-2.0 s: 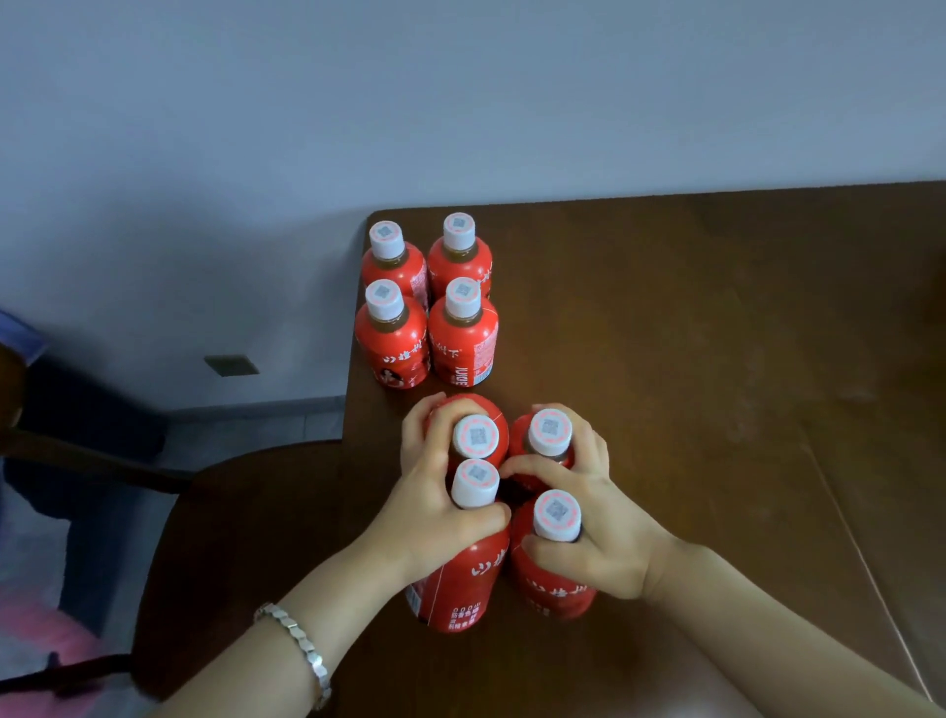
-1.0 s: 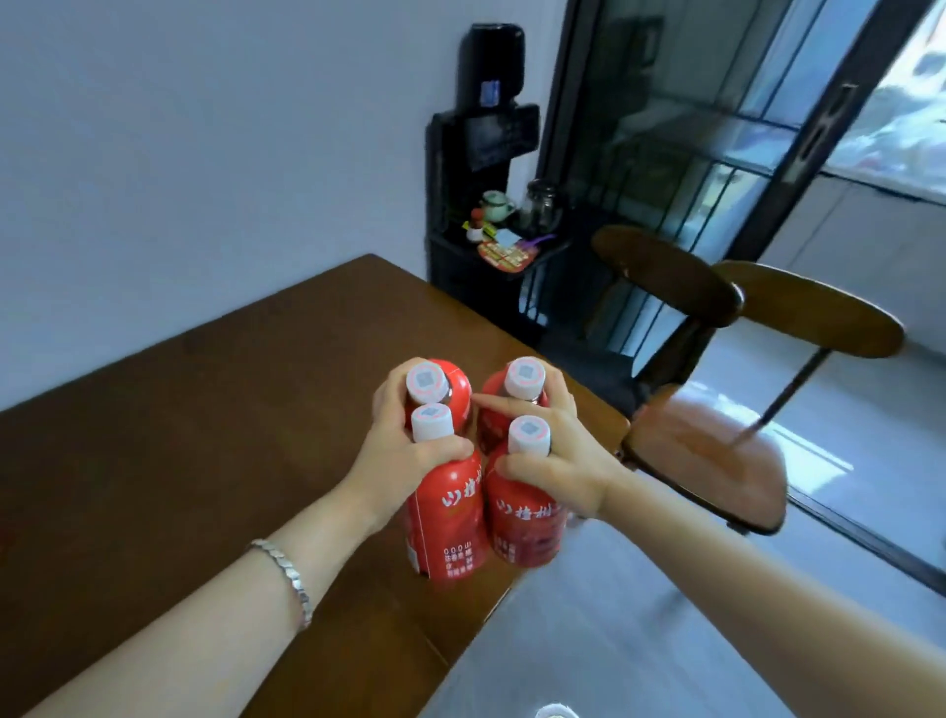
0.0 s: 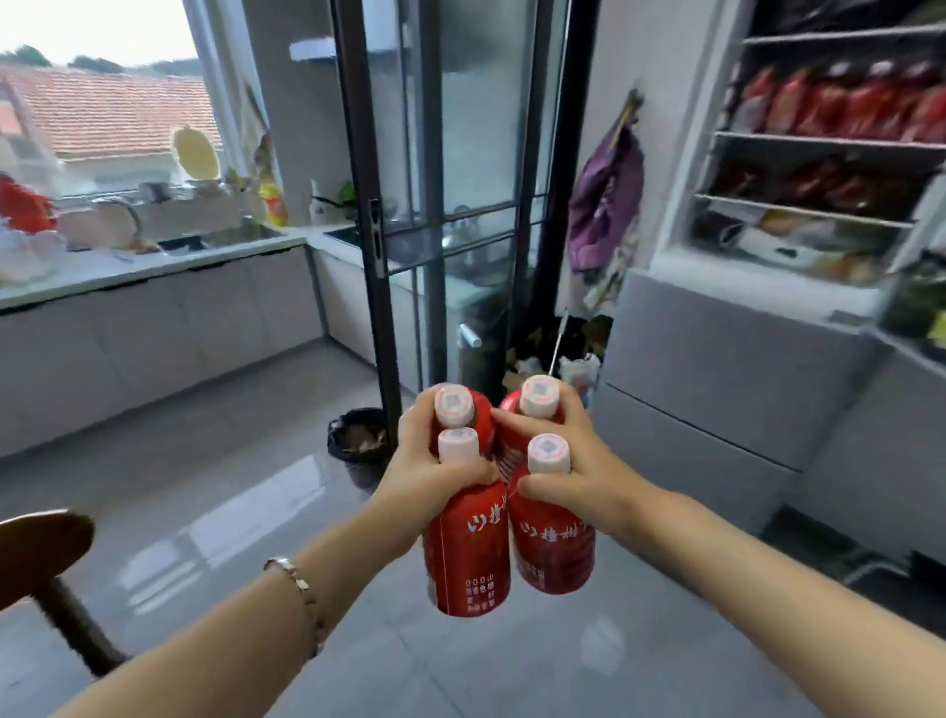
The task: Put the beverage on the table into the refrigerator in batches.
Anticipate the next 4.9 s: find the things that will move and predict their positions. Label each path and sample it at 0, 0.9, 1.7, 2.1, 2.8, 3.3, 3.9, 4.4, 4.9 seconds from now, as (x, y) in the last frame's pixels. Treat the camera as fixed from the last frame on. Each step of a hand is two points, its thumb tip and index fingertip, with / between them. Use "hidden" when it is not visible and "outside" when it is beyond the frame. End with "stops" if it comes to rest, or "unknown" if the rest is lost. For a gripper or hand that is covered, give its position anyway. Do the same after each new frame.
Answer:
red juice bottle with white cap: (466, 536) (696, 242) (772, 191) (764, 196) (771, 208) (782, 196) (785, 185) (797, 179) (795, 177)
red juice bottle with white cap: (463, 415) (712, 200) (791, 150) (799, 158) (814, 168) (814, 164) (803, 162) hidden hidden
red juice bottle with white cap: (551, 526) (739, 237) (812, 188) (804, 195) (812, 199) (828, 206) (843, 183) (838, 184) (863, 195)
red juice bottle with white cap: (529, 413) (746, 167) (823, 124) (822, 132) (829, 132) (826, 143) (819, 136) stops
left hand: (497, 472)/(466, 389) (721, 218)/(722, 192) (801, 166)/(802, 156) (802, 172)/(808, 152) (811, 187)/(817, 161) (812, 175)/(818, 163) (785, 158)/(785, 150) (812, 152)/(785, 150) (818, 159)/(790, 147)
right hand: (520, 482)/(486, 406) (729, 224)/(728, 187) (801, 172)/(795, 155) (799, 178)/(807, 150) (824, 176)/(827, 164) (848, 182)/(858, 169) (875, 152)/(879, 151) (855, 154)/(894, 152) (887, 162)/(909, 179)

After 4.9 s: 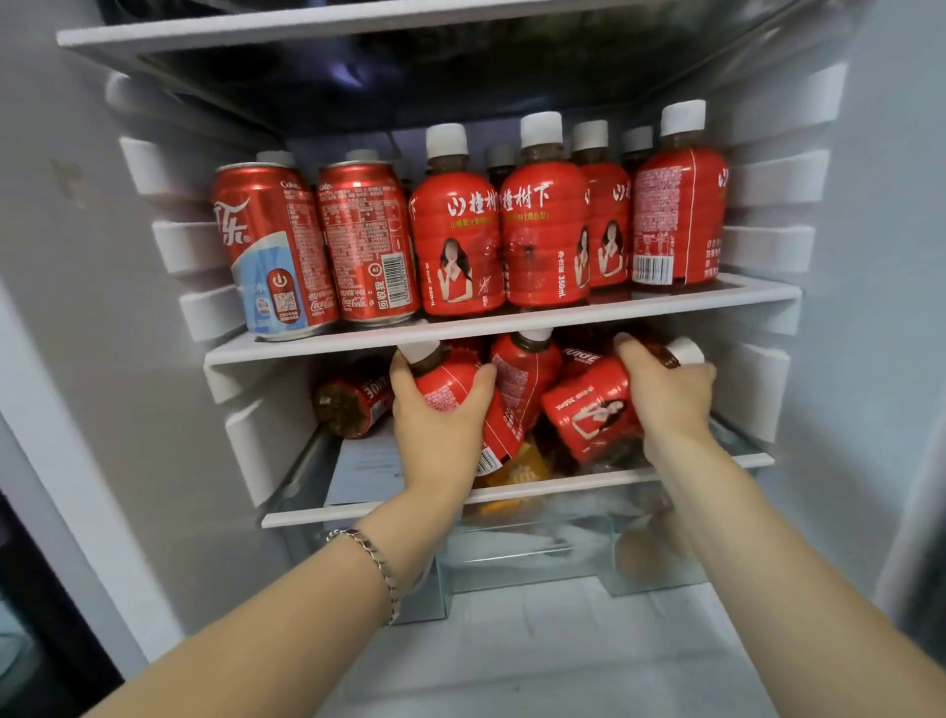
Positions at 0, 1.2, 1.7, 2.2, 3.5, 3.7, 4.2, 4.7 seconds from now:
red juice bottle with white cap: (463, 409) (530, 404) (532, 401) (557, 388) hidden hidden hidden hidden
red juice bottle with white cap: (606, 403) (620, 384) (671, 373) (659, 363) hidden hidden hidden hidden
left hand: (491, 362)/(410, 336) (573, 395)/(496, 326) (570, 402)/(496, 325) (587, 389)/(513, 335) unknown
right hand: (617, 334)/(660, 353) (575, 371)/(664, 313) (620, 379)/(697, 324) (632, 368)/(695, 332) unknown

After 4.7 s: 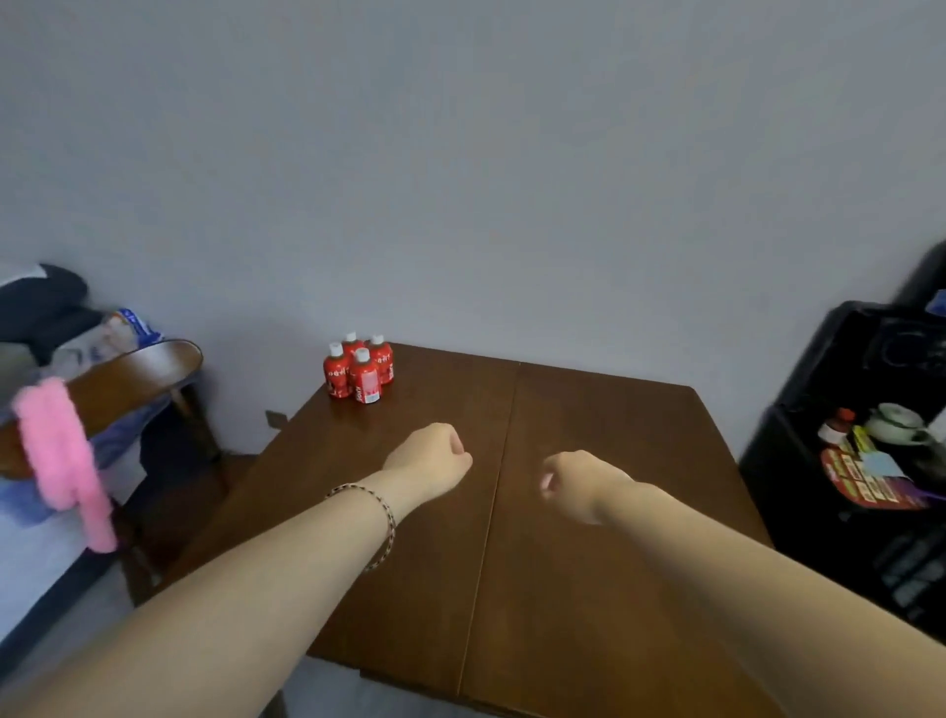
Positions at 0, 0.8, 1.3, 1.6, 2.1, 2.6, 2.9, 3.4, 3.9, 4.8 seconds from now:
red juice bottle with white cap: (338, 373) (338, 373) (341, 374) (339, 375) (340, 378) (378, 391) (461, 409) outside hidden hidden
red juice bottle with white cap: (352, 348) (352, 348) (354, 344) (349, 346) (351, 348) (394, 356) (490, 362) outside hidden hidden
red juice bottle with white cap: (365, 379) (365, 379) (368, 378) (368, 382) (367, 390) (405, 409) (488, 424) outside hidden hidden
red juice bottle with white cap: (380, 358) (380, 358) (380, 353) (378, 356) (377, 362) (422, 374) (521, 381) outside hidden hidden
left hand: (465, 448)/(466, 451) (346, 342)/(334, 324) (355, 363)/(364, 352) (350, 359)/(361, 342) (351, 361)/(362, 342) (398, 371)/(407, 355) (484, 384)/(507, 373) outside unknown
right hand: (546, 482)/(539, 486) (369, 354)/(384, 343) (355, 356)/(357, 361) (356, 352)/(358, 361) (357, 362)/(354, 359) (396, 374)/(394, 371) (485, 387)/(485, 355) outside unknown

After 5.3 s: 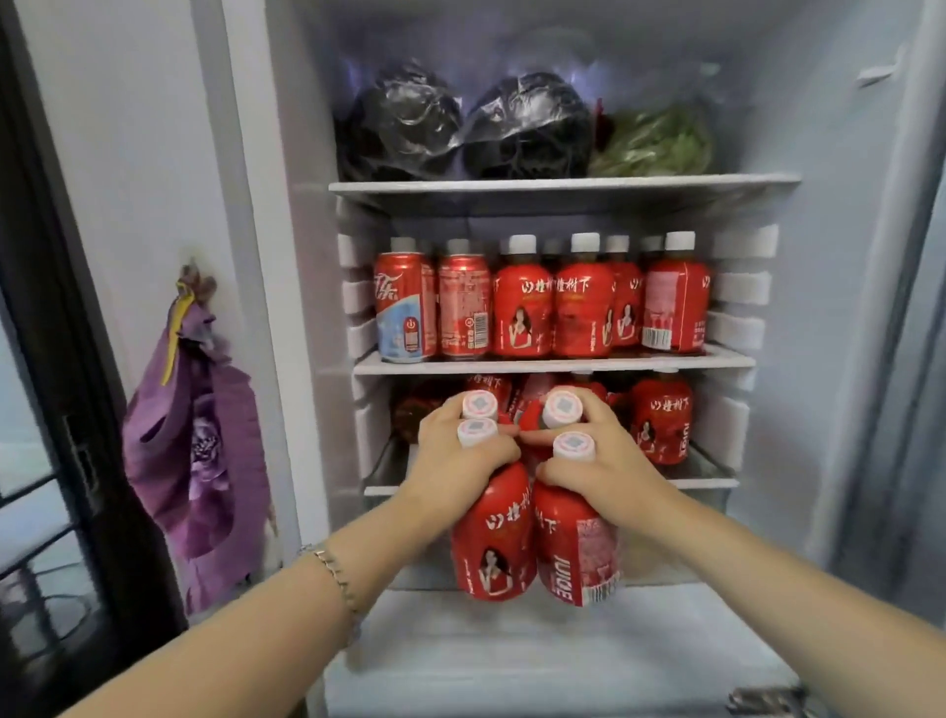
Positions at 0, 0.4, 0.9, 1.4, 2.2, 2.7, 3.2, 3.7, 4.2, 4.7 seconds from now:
red juice bottle with white cap: (492, 526) (490, 480) (500, 465) (501, 486) (525, 497) (530, 510) (526, 509) (497, 495) (512, 486) (511, 486)
red juice bottle with white cap: (483, 412) (488, 387) (504, 382) (473, 395) (491, 402) (507, 406) (520, 414) stops
red juice bottle with white cap: (575, 533) (563, 486) (571, 475) (576, 499) (622, 431) (622, 424) (632, 422) stops
red juice bottle with white cap: (557, 417) (543, 386) (566, 382) (548, 412) (563, 417) (563, 417) (578, 429) stops
left hand: (518, 452)/(506, 424) (518, 415)/(504, 393) (521, 410)/(515, 412) (517, 424)/(501, 385) (539, 437)/(526, 399) (549, 447)/(537, 402) (534, 446)/(540, 417) (489, 440)/(489, 442) (454, 398)/(443, 384) (437, 413)/(417, 411)
right hand: (530, 471)/(525, 428) (529, 430)/(518, 399) (541, 412)/(531, 408) (543, 450)/(534, 442) (604, 397)/(633, 379) (606, 380)/(641, 379) (560, 451)/(589, 404) (465, 537)/(481, 435) (480, 513)/(500, 438) (481, 513)/(506, 442)

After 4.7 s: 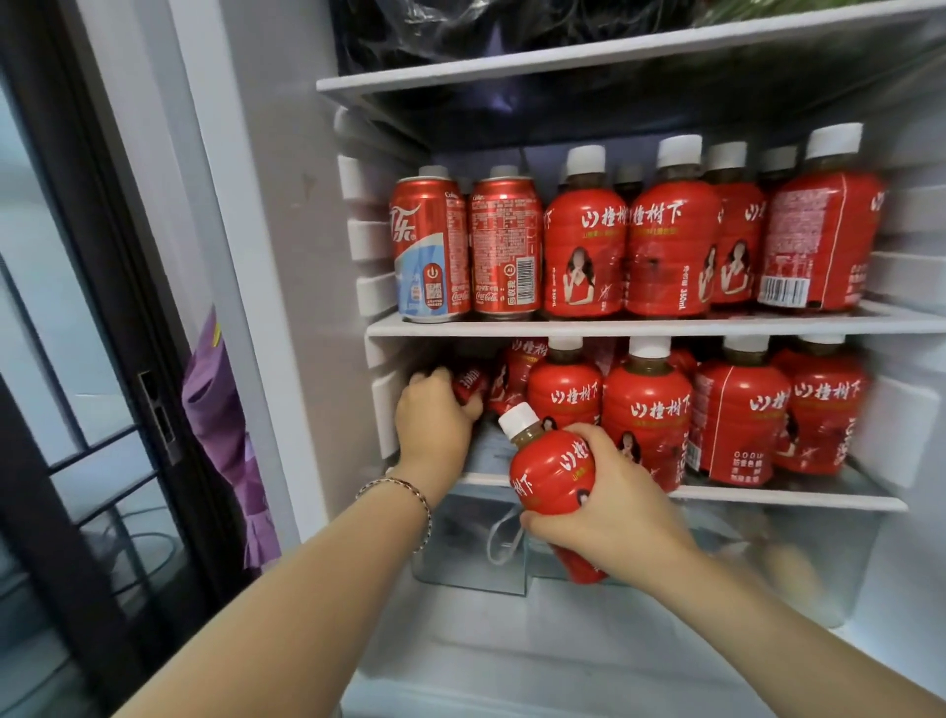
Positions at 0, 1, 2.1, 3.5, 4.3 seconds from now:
red juice bottle with white cap: (557, 489) (558, 495) (559, 490) (435, 401) (467, 399)
left hand: (475, 388)/(452, 384) (481, 417)/(425, 385) (490, 394)/(428, 395) (420, 428)/(409, 361) (482, 349)/(464, 356)
right hand: (517, 520)/(554, 431) (515, 525)/(554, 431) (516, 519)/(559, 427) (412, 433)/(458, 390) (447, 437)/(473, 408)

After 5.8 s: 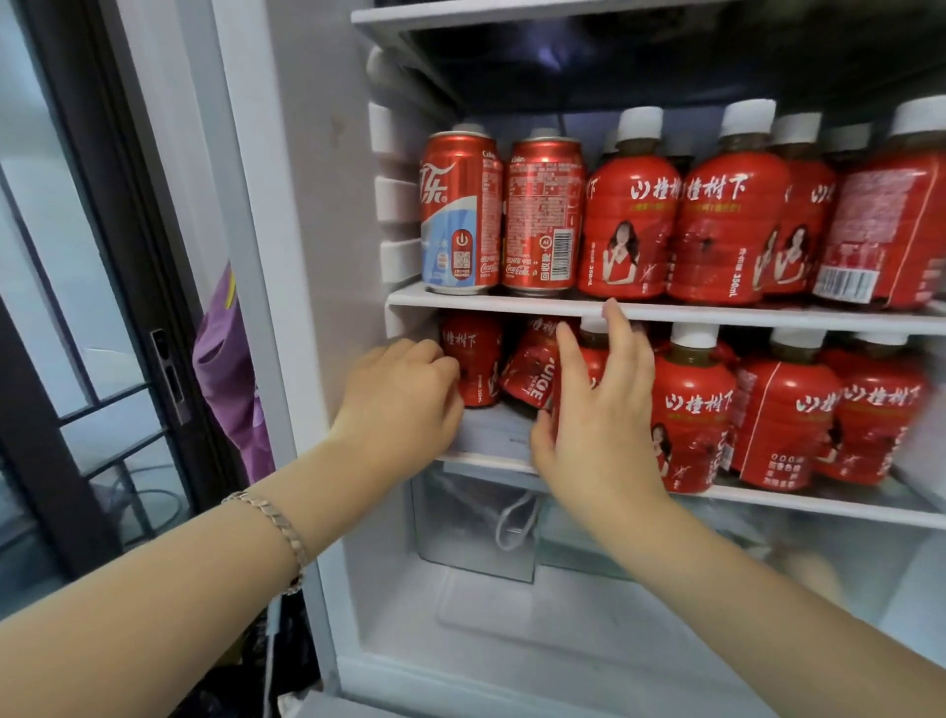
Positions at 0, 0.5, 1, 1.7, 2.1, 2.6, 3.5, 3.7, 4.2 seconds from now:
red juice bottle with white cap: (587, 378) (572, 373) (482, 373) (471, 372) (482, 371) (488, 344) stops
red juice bottle with white cap: hidden hidden (555, 346) (538, 345) (563, 387) (568, 393) (460, 368) stops
left hand: (451, 394)/(436, 394) (455, 376)/(463, 343) (508, 407)/(453, 317) (455, 388)/(471, 312) (461, 379)/(472, 310) (448, 374)/(455, 343) (467, 389)/(446, 316) (464, 398)/(440, 355) (461, 405)/(456, 358)
right hand: (551, 411)/(563, 330) (534, 395)/(585, 317) (506, 413)/(494, 360) (499, 349)/(575, 335) (519, 391)/(589, 360) (519, 402)/(597, 355) (445, 447)/(485, 350) (446, 447)/(474, 355) (568, 404)/(555, 363)

